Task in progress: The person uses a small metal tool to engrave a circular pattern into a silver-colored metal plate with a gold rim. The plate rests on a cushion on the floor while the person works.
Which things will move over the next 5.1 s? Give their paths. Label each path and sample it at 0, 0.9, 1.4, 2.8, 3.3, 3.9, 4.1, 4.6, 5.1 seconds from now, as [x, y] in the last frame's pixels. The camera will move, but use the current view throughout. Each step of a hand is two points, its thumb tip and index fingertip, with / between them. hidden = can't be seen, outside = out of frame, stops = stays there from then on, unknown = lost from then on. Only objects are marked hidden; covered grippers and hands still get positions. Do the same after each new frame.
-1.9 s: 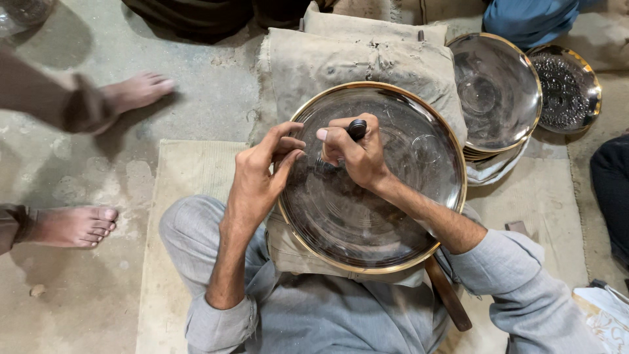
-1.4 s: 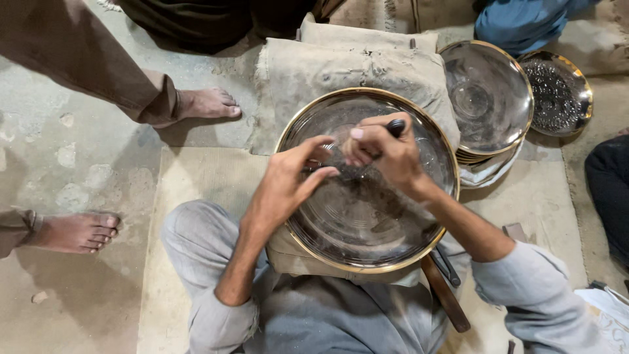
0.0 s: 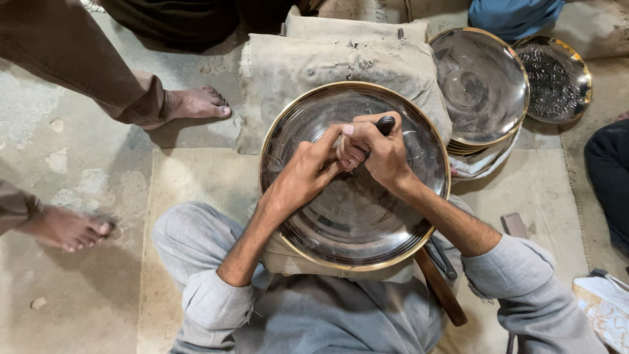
dark metal engraving compass: [371, 137] [366, 151] [354, 152] [343, 154] [348, 165] [360, 166] [364, 161] [368, 140] [372, 115]
left hand: [344, 162]/[349, 129] [357, 169]/[359, 126] [318, 166]/[318, 141] [321, 166]/[323, 152] [349, 176]/[355, 164] [353, 173]/[364, 160] [361, 169]/[363, 157] [349, 166]/[350, 161] [366, 143]/[364, 121]
right hand: [351, 127]/[370, 153] [362, 141]/[359, 136] [382, 164]/[378, 168] [372, 154]/[379, 149] [371, 165]/[377, 162] [373, 187]/[376, 165] [389, 175]/[378, 158] [343, 159]/[347, 157] [368, 123]/[360, 112]

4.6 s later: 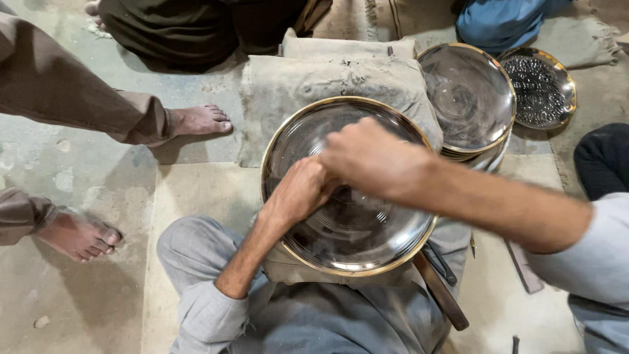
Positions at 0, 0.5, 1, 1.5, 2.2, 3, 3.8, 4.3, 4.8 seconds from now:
dark metal engraving compass: [364, 150] [366, 127] [364, 127] [364, 127] [362, 133] [354, 153] [367, 151] [348, 140] hidden
left hand: [347, 176]/[347, 171] [362, 153]/[359, 133] [361, 151]/[358, 133] [364, 149]/[356, 137] [368, 151]/[360, 136] [355, 150]/[351, 143] [365, 156]/[369, 149] [366, 147]/[357, 145] [358, 156]/[349, 154]
right hand: [340, 170]/[345, 167] [363, 134]/[355, 125] [363, 133]/[354, 126] [363, 132]/[356, 125] [365, 134]/[359, 125] [345, 148]/[360, 142] [370, 172]/[360, 148] [336, 114]/[331, 117] [340, 140]/[341, 135]

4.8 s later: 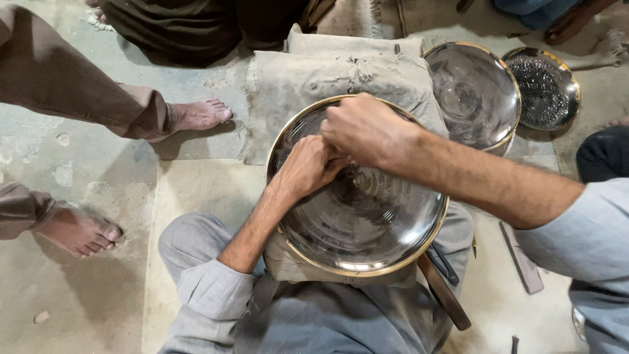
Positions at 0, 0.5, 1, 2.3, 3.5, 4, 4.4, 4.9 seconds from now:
dark metal engraving compass: hidden hidden hidden hidden [352, 159] [363, 156] [366, 145] [371, 140]
left hand: [363, 155]/[354, 153] [356, 154]/[364, 137] [360, 155]/[355, 127] [343, 122]/[344, 87] [363, 159]/[366, 152] [370, 158]/[376, 147] [376, 153]/[376, 142] [377, 154]/[379, 141]
right hand: [346, 139]/[347, 133] [335, 160]/[342, 153] [344, 159]/[344, 157] [340, 154]/[344, 155] [372, 171]/[363, 174] [368, 172]/[364, 170] [372, 141]/[364, 147] [361, 149]/[351, 141]

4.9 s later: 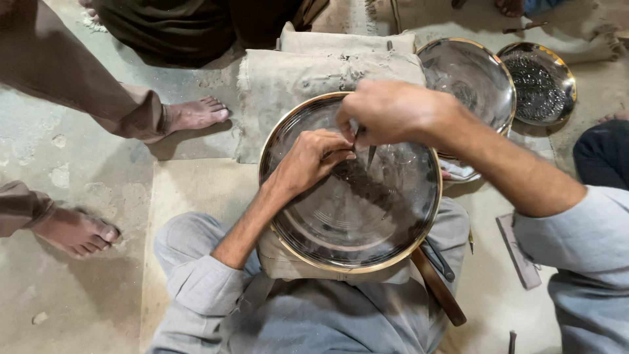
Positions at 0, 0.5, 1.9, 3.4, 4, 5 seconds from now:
dark metal engraving compass: [364, 137] [388, 138] [379, 139] [347, 146] [342, 145] [375, 137]
left hand: [370, 151]/[372, 137] [390, 159]/[394, 138] [389, 158]/[395, 143] [346, 119]/[352, 101] [345, 117]/[346, 101] [347, 145]/[389, 102]
right hand: [354, 147]/[344, 139] [378, 143]/[373, 133] [373, 148]/[369, 137] [356, 164]/[352, 160] [354, 162]/[347, 165] [381, 140]/[377, 128]

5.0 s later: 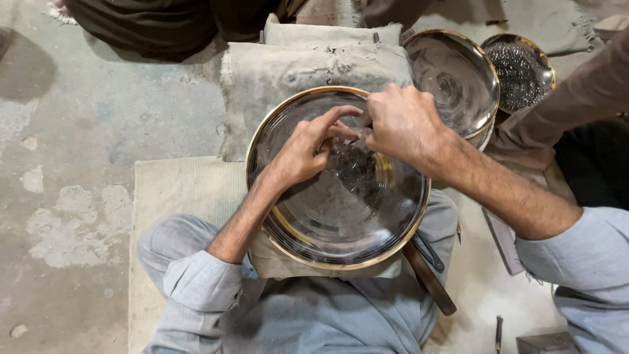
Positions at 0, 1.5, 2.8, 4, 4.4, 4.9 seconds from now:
dark metal engraving compass: [364, 132] [352, 137] [331, 143] [364, 137] [357, 138] [344, 141]
left hand: [336, 140]/[378, 95] [329, 139]/[366, 86] [323, 137]/[359, 99] [327, 145]/[380, 94] [330, 144]/[380, 91] [325, 136]/[358, 85]
right hand: [370, 134]/[366, 122] [378, 141]/[349, 134] [365, 148]/[357, 147] [383, 153]/[368, 131] [377, 151]/[377, 138] [370, 130]/[340, 138]

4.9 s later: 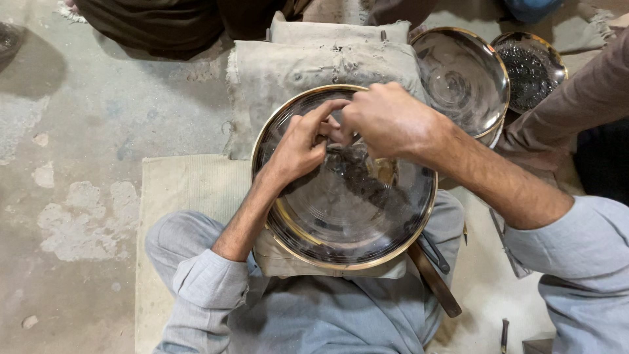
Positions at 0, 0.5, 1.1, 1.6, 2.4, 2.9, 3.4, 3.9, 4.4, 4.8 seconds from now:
dark metal engraving compass: [349, 141] [353, 148] [350, 165] [356, 170] [372, 158] [360, 150] [366, 156] hidden hidden hidden
left hand: [330, 135]/[364, 84] [355, 137]/[375, 124] [365, 167]/[379, 152] [370, 167]/[382, 154] [378, 163]/[383, 160] [370, 169]/[378, 166] [373, 162]/[383, 151] [356, 165]/[357, 156] [358, 162]/[353, 151] [353, 159]/[359, 149]
right hand: [375, 129]/[346, 137] [370, 173]/[375, 169] [372, 182]/[374, 183] [381, 185]/[382, 180] [383, 174]/[377, 171] [381, 174]/[372, 176] [374, 153]/[382, 146] [363, 169]/[356, 161] [364, 161]/[373, 157] [350, 176]/[352, 176]

